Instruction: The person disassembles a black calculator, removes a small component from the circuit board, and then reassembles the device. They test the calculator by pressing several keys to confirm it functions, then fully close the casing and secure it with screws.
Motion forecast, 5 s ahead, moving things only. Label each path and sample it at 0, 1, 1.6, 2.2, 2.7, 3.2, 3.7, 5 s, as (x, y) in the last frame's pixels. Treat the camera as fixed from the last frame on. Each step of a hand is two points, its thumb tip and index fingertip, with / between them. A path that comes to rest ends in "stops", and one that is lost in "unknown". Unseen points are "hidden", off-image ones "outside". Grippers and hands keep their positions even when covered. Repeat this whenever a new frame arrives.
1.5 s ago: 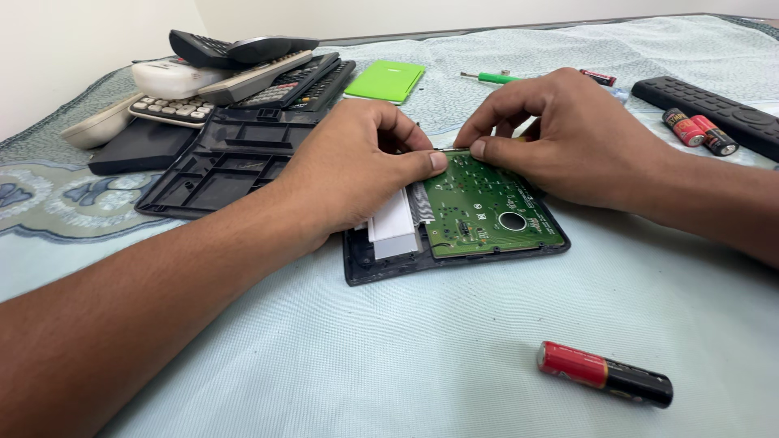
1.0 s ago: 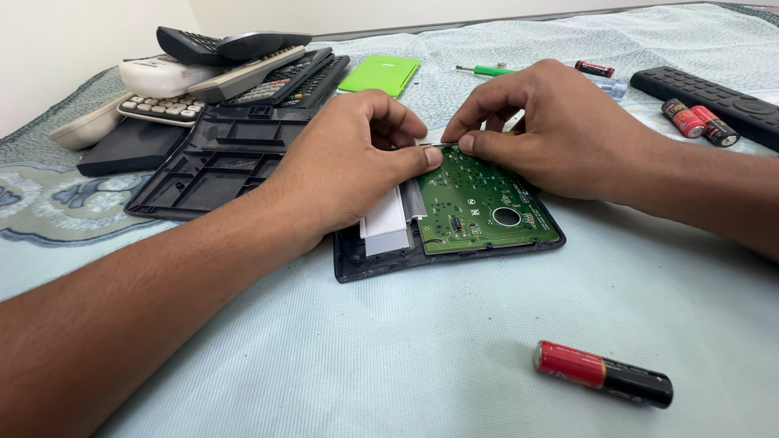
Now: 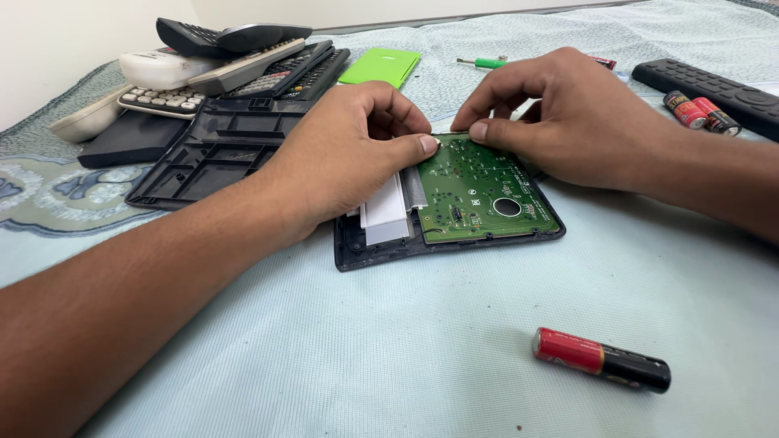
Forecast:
black calculator: (447, 201) (447, 201) (447, 201) (447, 201) (447, 201) (447, 201) (446, 167) (452, 149)
left hand: (433, 147)/(425, 142) (444, 151)/(434, 141) (439, 147)/(438, 145) (432, 153)/(434, 148) (435, 153)/(435, 150) (413, 132)/(430, 131) (354, 60)/(391, 102) (356, 92)/(389, 100)
right hand: (477, 133)/(463, 130) (470, 138)/(458, 134) (476, 136)/(461, 128) (470, 151)/(456, 139) (479, 149)/(464, 144) (510, 119)/(499, 106) (492, 175)/(436, 132) (527, 82)/(496, 111)

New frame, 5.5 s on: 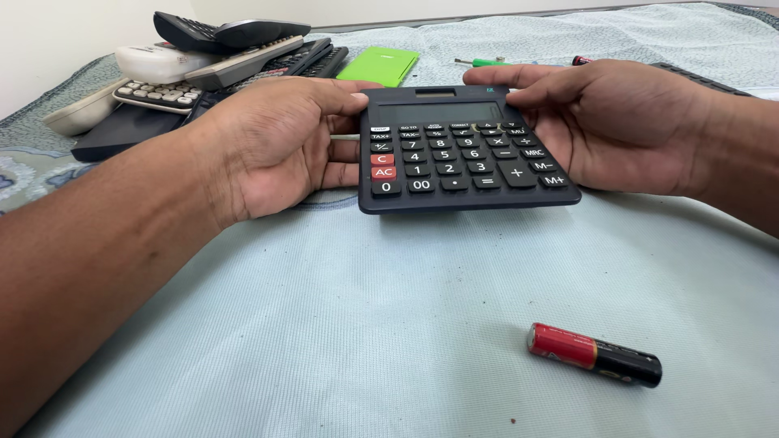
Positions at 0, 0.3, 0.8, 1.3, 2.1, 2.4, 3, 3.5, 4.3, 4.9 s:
black calculator: (460, 146) (468, 148) (466, 155) stops
left hand: (363, 92)/(393, 102) (366, 105)/(396, 89) (414, 152)/(394, 86) (420, 149)/(394, 92) (417, 104)/(380, 56) (496, 224)/(494, 158) (471, 262)/(496, 191) (355, 67)/(349, 72) (417, 277)/(443, 89) (424, 272)/(444, 141)

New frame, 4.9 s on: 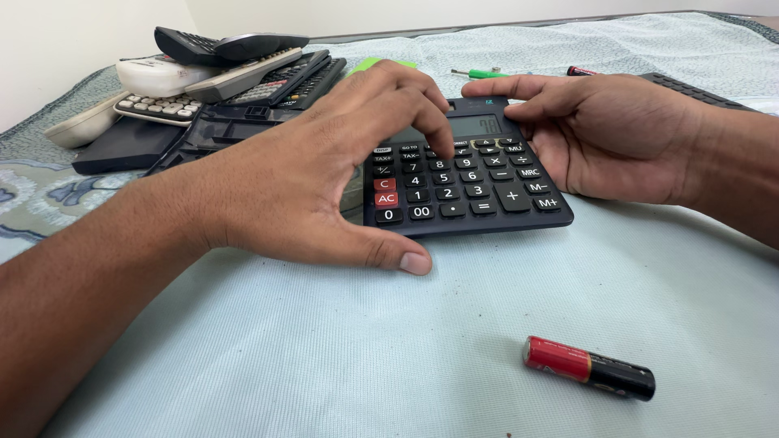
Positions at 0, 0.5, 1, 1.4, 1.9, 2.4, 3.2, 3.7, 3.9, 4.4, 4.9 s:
black calculator: (461, 164) (457, 157) (463, 143) (468, 139) (469, 143) (471, 144) (473, 141) (465, 142) stops
left hand: (420, 279)/(439, 149) (398, 266)/(405, 157) (381, 248)/(384, 129) (396, 224)/(391, 168) (398, 228)/(389, 175) (399, 239)/(391, 169) (400, 232)/(393, 173) (386, 129)/(404, 147) (392, 147)/(412, 150) (395, 149)/(405, 153) (407, 146)/(418, 149)
right hand: (527, 103)/(472, 99) (528, 100)/(478, 93) (539, 96)/(485, 95) (542, 96)/(488, 95) (543, 95)/(495, 93) (535, 96)/(483, 93) (540, 95)/(488, 93) (538, 85)/(491, 79) stops

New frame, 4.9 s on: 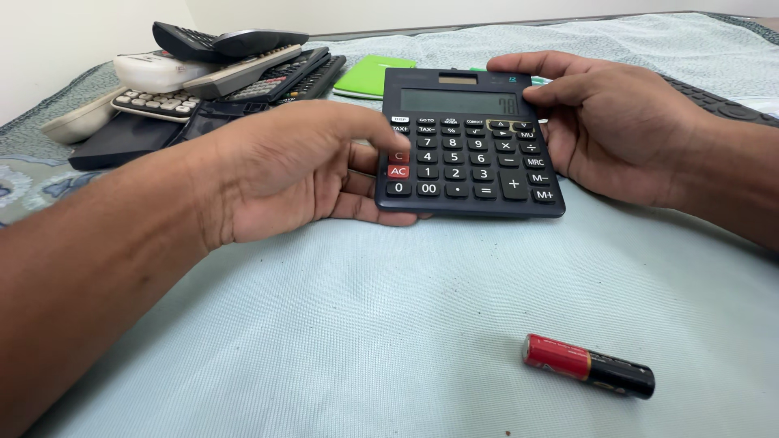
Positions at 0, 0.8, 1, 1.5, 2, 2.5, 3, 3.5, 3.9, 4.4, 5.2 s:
left hand: (408, 143)/(420, 146) (406, 155)/(416, 145) (402, 130)/(418, 130) (433, 174)/(421, 99) (417, 190)/(404, 81) (427, 179)/(432, 94) (408, 168)/(426, 86) (390, 149)/(395, 79) (401, 136)/(409, 71) (390, 154)/(385, 71) (427, 156)/(403, 91)

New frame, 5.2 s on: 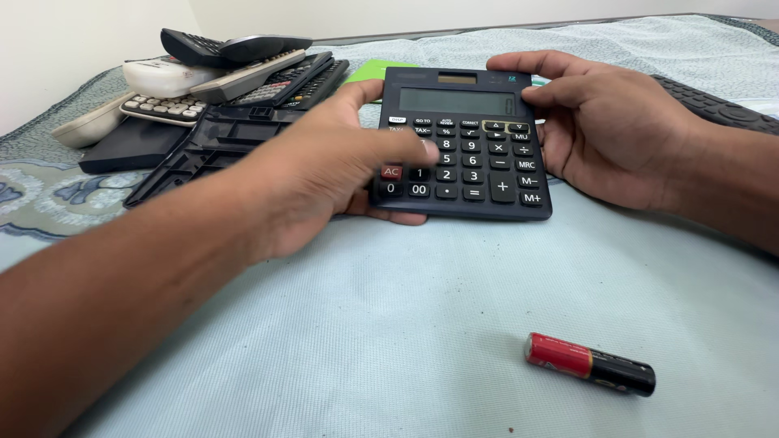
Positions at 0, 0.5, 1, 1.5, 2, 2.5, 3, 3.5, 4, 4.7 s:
left hand: (429, 157)/(406, 93) (424, 150)/(409, 97) (392, 155)/(412, 87) (404, 168)/(420, 85) (420, 196)/(405, 77) (425, 195)/(418, 78) (409, 167)/(401, 69) (407, 140)/(430, 106) (445, 171)/(426, 111) (447, 189)/(423, 109)

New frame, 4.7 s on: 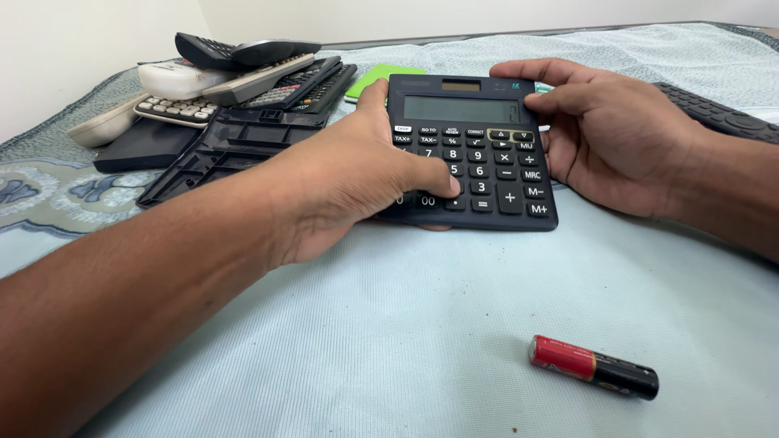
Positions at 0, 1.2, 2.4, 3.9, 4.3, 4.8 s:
black calculator: (466, 152) (466, 144) (461, 139) (464, 131) stops
left hand: (449, 192)/(426, 113) (451, 184)/(413, 107) (414, 160)/(439, 117) (433, 179)/(414, 95) (435, 167)/(430, 95) (447, 179)/(414, 89)
right hand: (545, 90)/(496, 80) (541, 90)/(496, 80) (530, 96)/(500, 64) (525, 98)/(491, 52) (509, 158)/(528, 29) (510, 165)/(515, 22)

